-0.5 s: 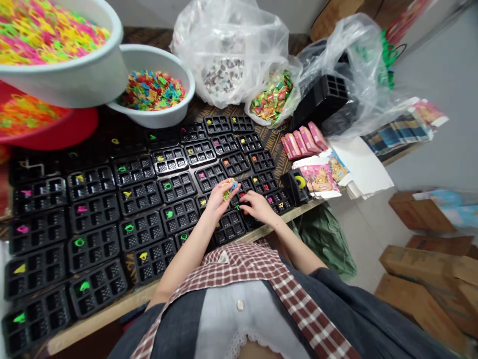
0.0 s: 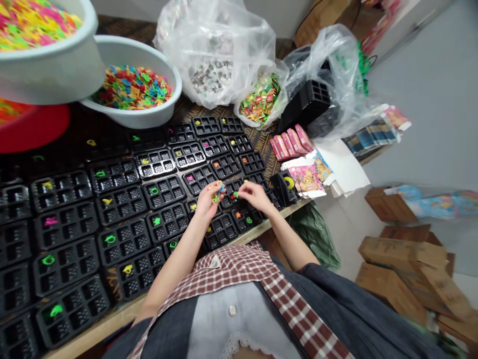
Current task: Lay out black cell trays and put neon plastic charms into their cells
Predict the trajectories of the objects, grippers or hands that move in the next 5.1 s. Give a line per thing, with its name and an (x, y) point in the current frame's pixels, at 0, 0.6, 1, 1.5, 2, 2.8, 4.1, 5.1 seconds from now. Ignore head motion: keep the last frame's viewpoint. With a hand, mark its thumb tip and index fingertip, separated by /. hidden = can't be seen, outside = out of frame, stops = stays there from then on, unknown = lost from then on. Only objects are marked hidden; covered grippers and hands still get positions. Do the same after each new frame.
first handful of neon charms: (219, 194) (217, 190) (215, 187) (212, 193) (182, 186) (207, 191) (199, 188) (207, 195)
left hand: (223, 185)/(218, 182) (229, 188)/(223, 185) (226, 186)/(218, 184) (216, 181)/(212, 181) (177, 171)/(185, 171) (209, 179)/(214, 178) (192, 177)/(199, 170) (202, 174)/(209, 175)
right hand: (237, 190)/(239, 193) (222, 183)/(222, 187) (227, 172)/(224, 178) (213, 184)/(213, 184) (201, 180)/(199, 181) (235, 149)/(233, 147) (207, 157)/(207, 151) (203, 186)/(204, 187)

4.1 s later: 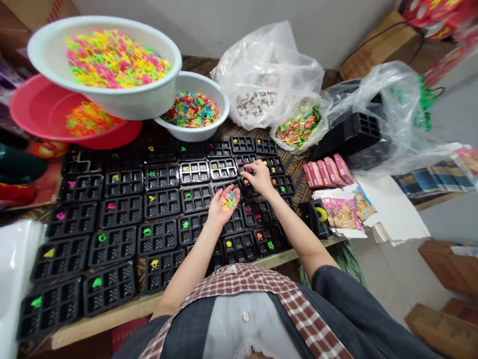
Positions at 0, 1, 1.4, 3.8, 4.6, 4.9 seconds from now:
first handful of neon charms: (228, 201) (234, 210) (233, 206) (224, 202) (210, 197) (211, 194)
left hand: (223, 190)/(231, 184) (233, 189)/(240, 192) (232, 192)/(235, 192) (222, 188)/(228, 189) (213, 184)/(209, 184) (213, 184)/(210, 185)
right hand: (239, 173)/(240, 168) (232, 200)/(233, 201) (234, 192)/(231, 191) (267, 148)/(264, 148) (207, 176)/(207, 176) (210, 184)/(212, 185)

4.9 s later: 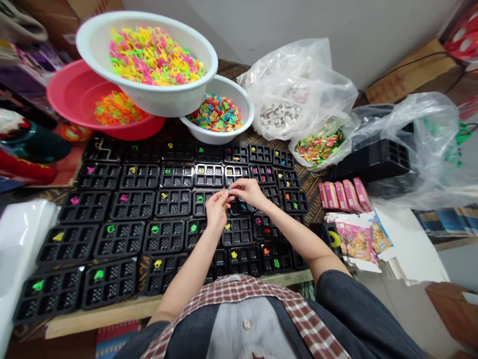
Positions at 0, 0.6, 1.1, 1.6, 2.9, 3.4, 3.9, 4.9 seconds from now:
first handful of neon charms: (226, 200) (219, 199) (214, 205) (199, 268) (224, 275) (229, 278) (230, 281) (229, 285)
left hand: (230, 190)/(225, 191) (218, 185)/(221, 191) (215, 190)/(215, 192) (198, 255)/(208, 242) (228, 262)/(234, 259) (235, 264)/(239, 268) (238, 266)/(239, 267) (239, 275)/(236, 270)
right hand: (227, 190)/(227, 191) (238, 177)/(235, 180) (244, 211)/(239, 211) (236, 245)/(233, 239) (248, 268)/(251, 272) (237, 270)/(236, 271) (237, 274)/(237, 271) (238, 283)/(234, 275)

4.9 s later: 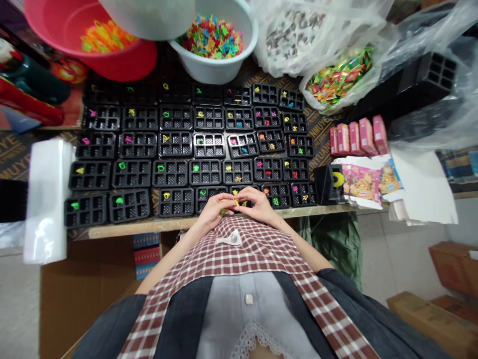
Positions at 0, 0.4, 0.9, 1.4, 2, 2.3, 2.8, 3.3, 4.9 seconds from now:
first handful of neon charms: (227, 209) (218, 203) (207, 195) (204, 196) (200, 197) (201, 198) (182, 190) (184, 182) hidden
green plastic charm: hidden hidden hidden hidden (204, 193) (206, 190) (202, 175) (206, 180) (206, 180)
left hand: (237, 202)/(234, 199) (236, 201)/(231, 202) (217, 196)/(215, 197) (210, 195)/(212, 198) (194, 181)/(206, 178) (199, 183)/(210, 174) (184, 178)/(183, 179) (176, 158)/(187, 157) (216, 158)/(214, 159)
right hand: (235, 206)/(232, 200) (234, 206)/(227, 205) (255, 187)/(249, 185) (256, 190)/(252, 192) (228, 194)/(227, 188) (207, 193)/(205, 190) (202, 175)/(204, 179) (200, 155)/(197, 156) unknown

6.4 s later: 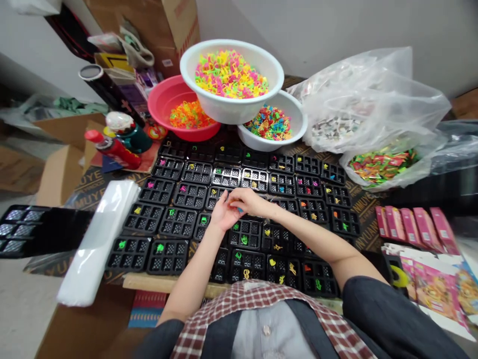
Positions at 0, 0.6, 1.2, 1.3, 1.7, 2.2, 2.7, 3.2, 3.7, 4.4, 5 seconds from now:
second handful of neon charms: (239, 207) (230, 204) (228, 203) (230, 201) (229, 206) (229, 205) (226, 201) (225, 200) (218, 198) (217, 201) (205, 219)
left hand: (227, 190)/(236, 191) (230, 193)/(235, 191) (228, 191)/(230, 194) (226, 191)/(232, 190) (230, 193)/(232, 191) (231, 192)/(233, 194) (223, 192)/(230, 183) (223, 192)/(226, 182) (215, 191)/(219, 181) (213, 189)/(217, 183) (201, 207)/(205, 199)
right hand: (230, 203)/(229, 204) (234, 197)/(232, 199) (251, 160)/(249, 163) (245, 165)/(244, 165) (232, 202)/(227, 202) (262, 158)/(258, 159) (233, 195)/(229, 185) (229, 190)/(228, 192) (219, 196)/(217, 194) (213, 189)/(212, 185) (223, 196)/(222, 200)

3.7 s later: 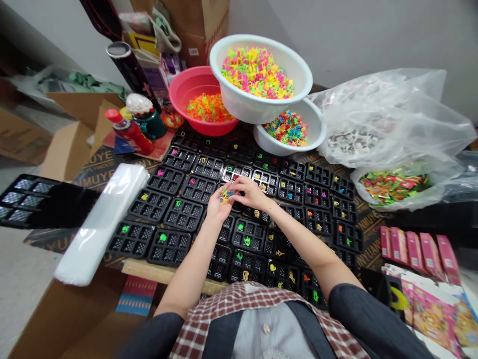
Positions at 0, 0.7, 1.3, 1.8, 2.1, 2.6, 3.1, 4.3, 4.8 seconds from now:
second handful of neon charms: (226, 195) (226, 199) (212, 215) (214, 235) (198, 242) (205, 245) (206, 247) hidden (196, 250)
left hand: (224, 187)/(230, 179) (223, 185)/(228, 180) (210, 202)/(215, 194) (208, 223)/(215, 209) (195, 231)/(199, 219) (197, 232)/(206, 223) (205, 240)/(207, 231) (168, 254)/(165, 253) (191, 246)/(196, 229)
right hand: (228, 193)/(226, 191) (224, 185)/(223, 182) (232, 194)/(231, 198) (213, 230)/(210, 230) (220, 222)/(217, 224) (205, 244)/(203, 239) (213, 235)/(209, 237) (210, 267)/(208, 264) (197, 257)/(192, 255)

